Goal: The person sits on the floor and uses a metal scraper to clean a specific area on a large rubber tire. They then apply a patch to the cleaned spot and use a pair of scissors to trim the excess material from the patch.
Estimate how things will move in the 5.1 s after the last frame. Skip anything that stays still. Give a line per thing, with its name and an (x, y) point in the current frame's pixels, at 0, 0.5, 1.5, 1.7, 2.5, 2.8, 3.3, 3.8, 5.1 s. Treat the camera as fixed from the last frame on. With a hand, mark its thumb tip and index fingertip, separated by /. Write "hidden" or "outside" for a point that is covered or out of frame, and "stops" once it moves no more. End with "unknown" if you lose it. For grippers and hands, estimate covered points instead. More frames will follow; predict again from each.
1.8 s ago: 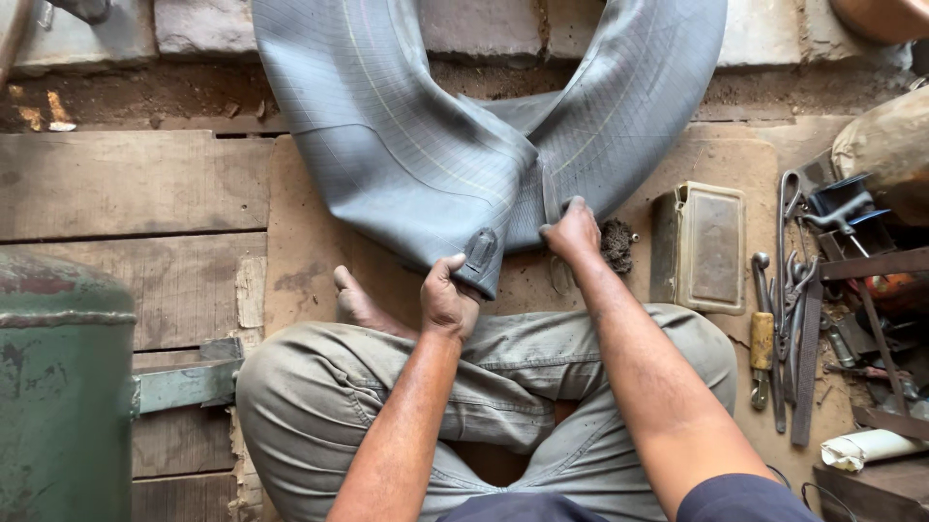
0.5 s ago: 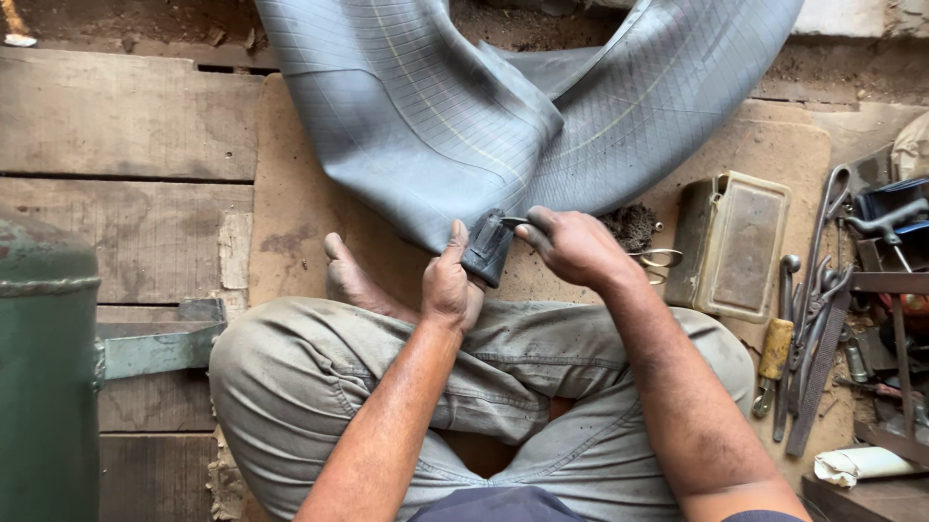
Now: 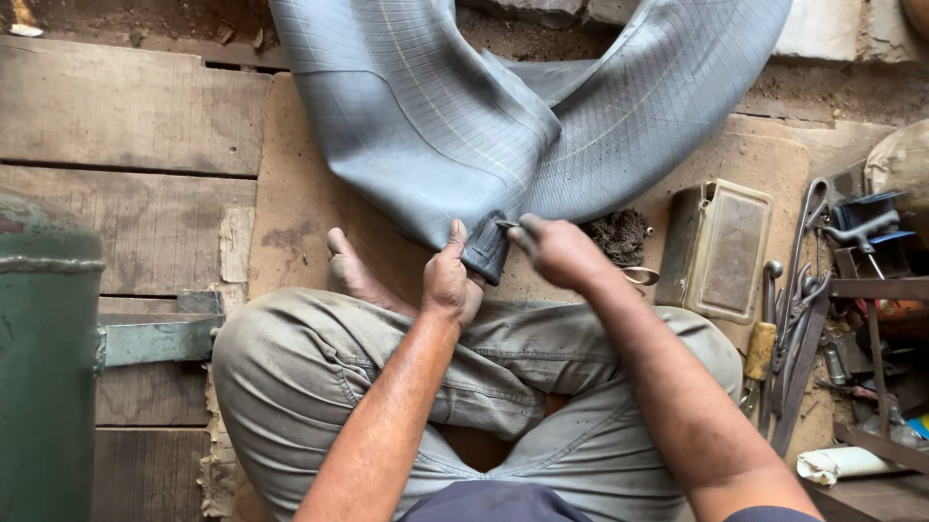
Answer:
brass-handled scissors: (584, 254) (574, 270) (574, 278) (569, 255) (588, 246) (592, 244) (591, 179) (535, 162) (528, 164)
left hand: (451, 220)/(479, 222) (453, 220)/(484, 217) (450, 212)/(491, 208) (443, 214)/(481, 208) (447, 212)/(484, 210) (470, 225)/(489, 220) (477, 237)/(485, 229) (459, 228)/(475, 221) (480, 240)/(487, 233)
right hand: (509, 229)/(525, 232) (503, 238)/(514, 234) (493, 249)/(505, 245) (501, 243)/(512, 252) (513, 224)/(527, 231) (515, 219)/(519, 225) (575, 175)/(574, 178) (552, 181)/(555, 179) (570, 188)/(563, 163)

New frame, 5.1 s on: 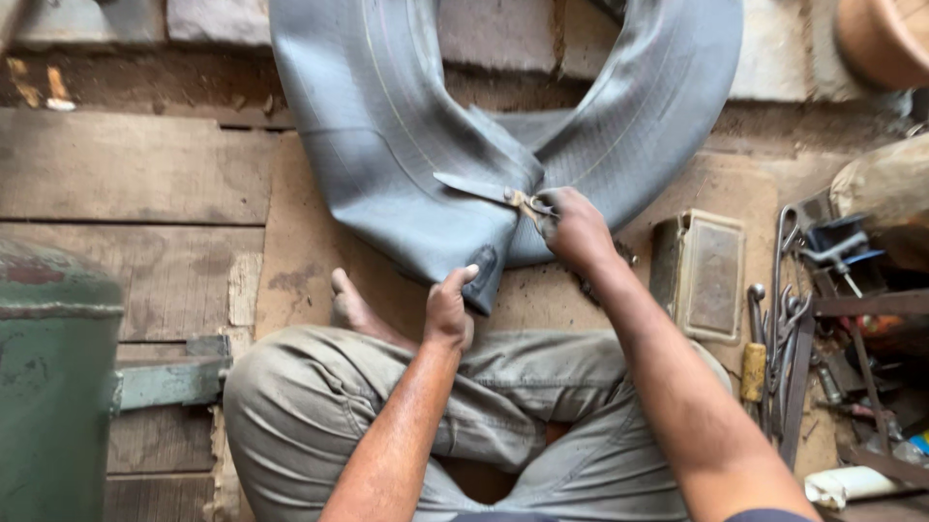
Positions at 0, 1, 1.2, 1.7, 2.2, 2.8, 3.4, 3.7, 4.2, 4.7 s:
brass-handled scissors: (511, 199) (515, 236) (518, 238) (519, 242) (516, 240) (571, 210) (556, 212) (556, 212) (562, 220) (711, 198)
left hand: (470, 270)/(477, 263) (479, 278)/(485, 275) (478, 283)/(484, 279) (476, 285)/(481, 273) (476, 279)/(477, 268) (441, 255)/(465, 254) (437, 256)/(461, 260) (441, 255)/(465, 258) (437, 253)/(462, 253) (441, 249)/(463, 247)
right hand: (551, 218)/(543, 196) (539, 278)/(541, 223) (542, 275)/(544, 227) (553, 263)/(544, 233) (539, 260)/(551, 236) (579, 252)/(601, 238) (472, 247)/(488, 238) (471, 251)/(487, 241) (546, 226)/(576, 207) (696, 196)/(711, 188)

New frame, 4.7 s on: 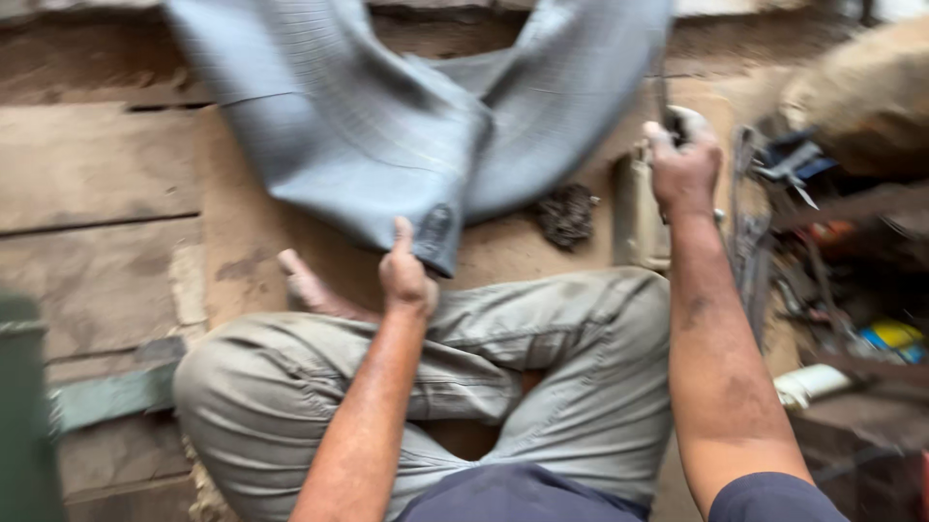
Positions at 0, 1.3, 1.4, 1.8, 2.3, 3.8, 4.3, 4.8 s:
large gray rubber inner tube: (428, 138) (440, 141) (439, 143) (429, 138) (421, 133) (426, 137) (432, 129) (420, 97)
brass-handled scissors: (665, 130) (788, 324) (788, 324) (788, 324) (788, 324) (788, 324) (788, 324) hidden
yellow-handled tool: (717, 305) (717, 305) (717, 305) (732, 261) (642, 186) hidden hidden hidden
rectangular metal tin: (642, 210) (642, 210) (642, 210) (642, 210) (642, 210) (708, 220) (753, 293) (833, 284)
left hand: (397, 220)/(422, 214) (392, 220)/(410, 210) (394, 219)/(410, 208) (396, 219)/(413, 209) (399, 216)/(412, 211) (396, 216)/(408, 212) (390, 210)/(414, 201) (263, 120)/(324, 100)
right hand: (652, 131)/(667, 120) (619, 268)/(683, 214) (664, 259)/(712, 233) (708, 272)/(730, 272) (621, 198)/(615, 202) (612, 217)/(649, 150) (679, 273)/(724, 216) (570, 229)/(547, 194)

